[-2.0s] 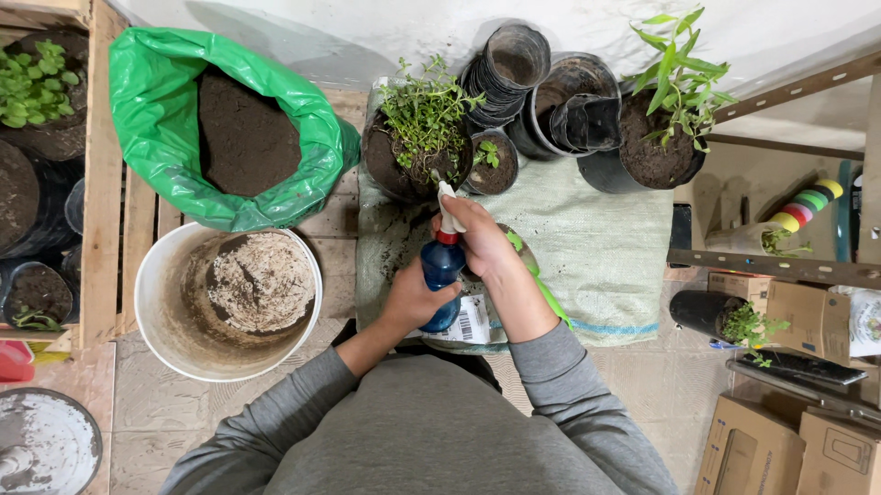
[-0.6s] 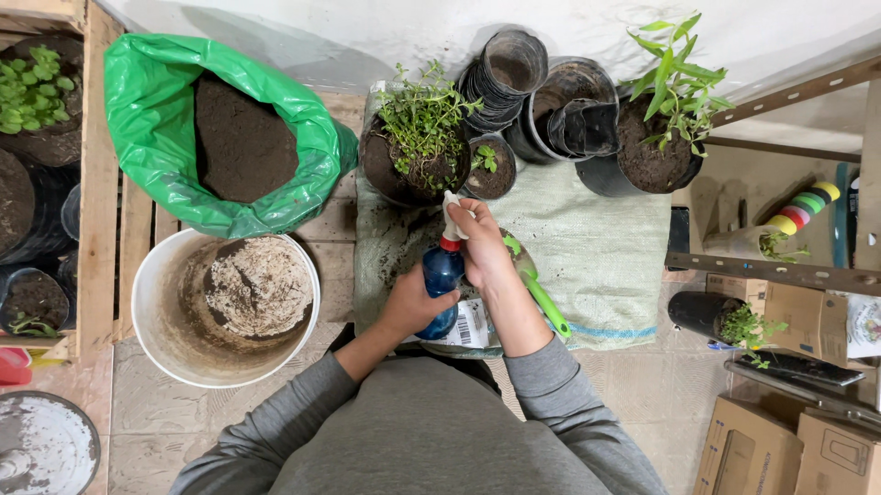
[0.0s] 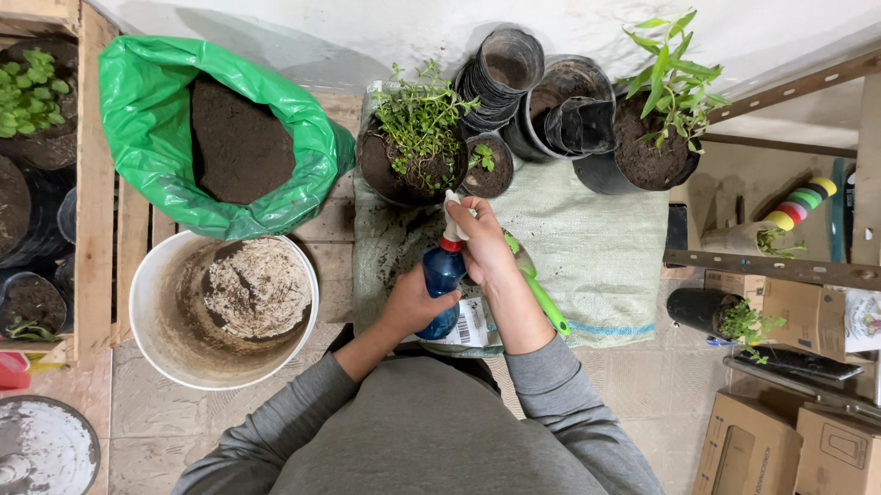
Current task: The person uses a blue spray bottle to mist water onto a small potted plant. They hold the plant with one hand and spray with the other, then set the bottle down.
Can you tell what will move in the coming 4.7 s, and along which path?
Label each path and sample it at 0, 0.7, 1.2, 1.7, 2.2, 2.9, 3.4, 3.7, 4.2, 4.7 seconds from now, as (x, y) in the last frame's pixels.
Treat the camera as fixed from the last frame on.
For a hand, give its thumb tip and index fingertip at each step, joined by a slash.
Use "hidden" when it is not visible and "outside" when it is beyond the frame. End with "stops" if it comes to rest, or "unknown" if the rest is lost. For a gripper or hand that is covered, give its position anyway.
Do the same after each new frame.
right hand: (450, 203)/(461, 202) (449, 202)/(460, 208) (439, 204)/(450, 204) (430, 205)/(441, 207) (429, 202)/(441, 207) (436, 208)/(447, 204) (437, 207)/(451, 205) (442, 206)/(455, 207) (450, 202)/(463, 209) (448, 201)/(462, 208)

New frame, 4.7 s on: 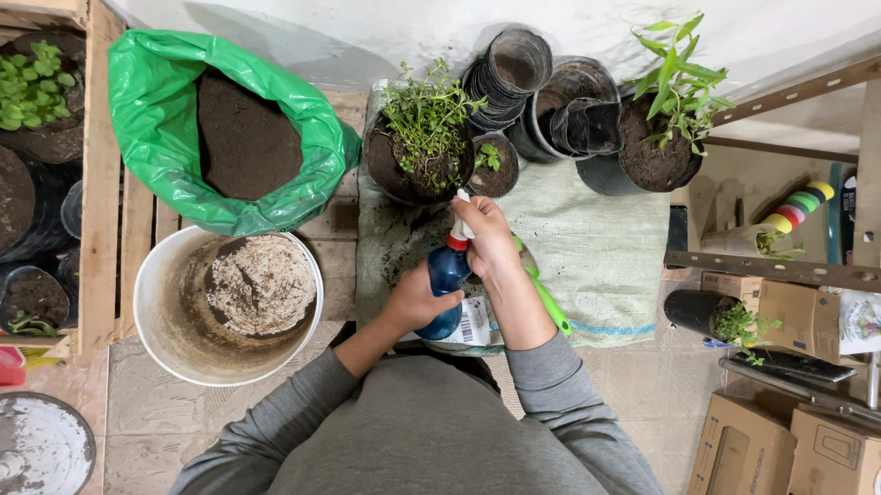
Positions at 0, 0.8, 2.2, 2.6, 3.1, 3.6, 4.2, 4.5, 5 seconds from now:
blue spray bottle with white nozzle: (447, 269) (444, 273) (432, 269) (429, 266) (433, 262) (438, 268) (442, 277) (442, 275) (434, 275)
right hand: (453, 201)/(467, 208) (448, 200)/(460, 208) (428, 205)/(449, 200) (425, 200)/(445, 199) (431, 198)/(444, 197) (438, 196)/(453, 201) (444, 205)/(459, 212) (449, 200)/(463, 213) (440, 201)/(452, 212)

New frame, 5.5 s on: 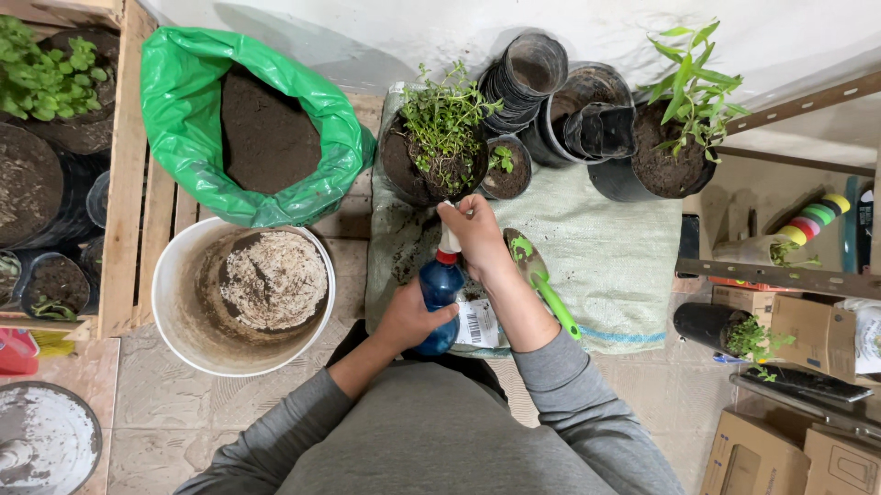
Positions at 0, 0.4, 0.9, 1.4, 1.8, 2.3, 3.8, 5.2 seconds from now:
blue spray bottle with white nozzle: (440, 283) (434, 280) (439, 272) (440, 276) (442, 278) (442, 278) (445, 280) (601, 262)
left hand: (460, 308)/(440, 281) (451, 300)/(429, 270) (457, 295)/(429, 262) (457, 299)/(437, 271) (460, 303)/(439, 277) (459, 299)/(440, 270) (460, 305)/(443, 274) (457, 284)/(446, 274)
right hand: (442, 203)/(456, 212) (437, 207)/(451, 211) (439, 216)/(444, 220) (437, 216)/(438, 223) (441, 216)/(442, 226) (439, 213)/(437, 221) (448, 214)/(450, 231) (629, 256)/(629, 245)

